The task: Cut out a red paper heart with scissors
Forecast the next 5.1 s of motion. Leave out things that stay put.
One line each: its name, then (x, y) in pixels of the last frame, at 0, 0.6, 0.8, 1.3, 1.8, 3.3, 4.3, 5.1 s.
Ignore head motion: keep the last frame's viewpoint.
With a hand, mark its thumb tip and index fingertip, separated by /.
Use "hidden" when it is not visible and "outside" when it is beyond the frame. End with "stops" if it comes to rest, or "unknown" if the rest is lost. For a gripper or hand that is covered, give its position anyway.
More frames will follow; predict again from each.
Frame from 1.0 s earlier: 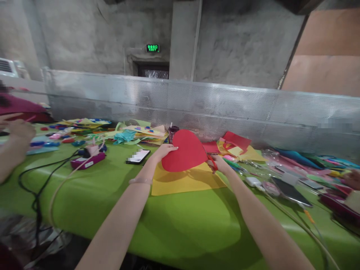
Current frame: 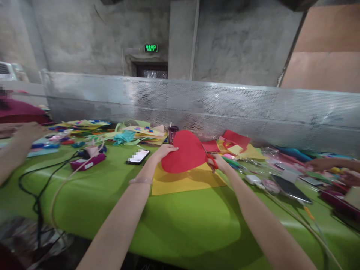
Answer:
red paper heart: (185, 153) (185, 153) (185, 154) (185, 154) (185, 154) (195, 150) (183, 146) (185, 141)
red-handled scissors: (210, 159) (211, 159) (211, 159) (210, 159) (210, 159) (226, 145) (222, 150) (220, 152)
left hand: (179, 148)/(178, 150) (179, 149)/(178, 150) (180, 149)/(179, 150) (179, 149)/(178, 151) (180, 150)/(178, 151) (182, 146)/(182, 146) (174, 144)/(172, 145) (176, 140)/(174, 141)
right hand: (203, 161)/(209, 163) (205, 161)/(210, 163) (204, 160)/(210, 162) (204, 161)/(209, 163) (205, 160)/(209, 162) (215, 143)/(218, 147) (215, 148)/(216, 152) (213, 150)/(215, 153)

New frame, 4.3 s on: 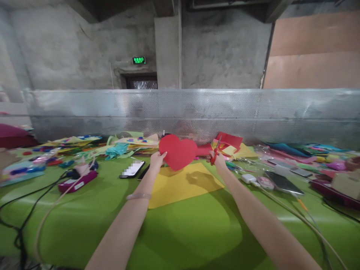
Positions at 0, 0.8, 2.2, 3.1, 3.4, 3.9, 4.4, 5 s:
red paper heart: (178, 152) (179, 147) (180, 163) stops
red-handled scissors: (215, 152) (213, 154) (214, 165) (211, 165) stops
right hand: (209, 151)/(210, 155) (207, 153)/(209, 156) (211, 169)/(218, 169) (207, 170)/(213, 171) (207, 170)/(214, 171) (207, 169)/(210, 171) stops

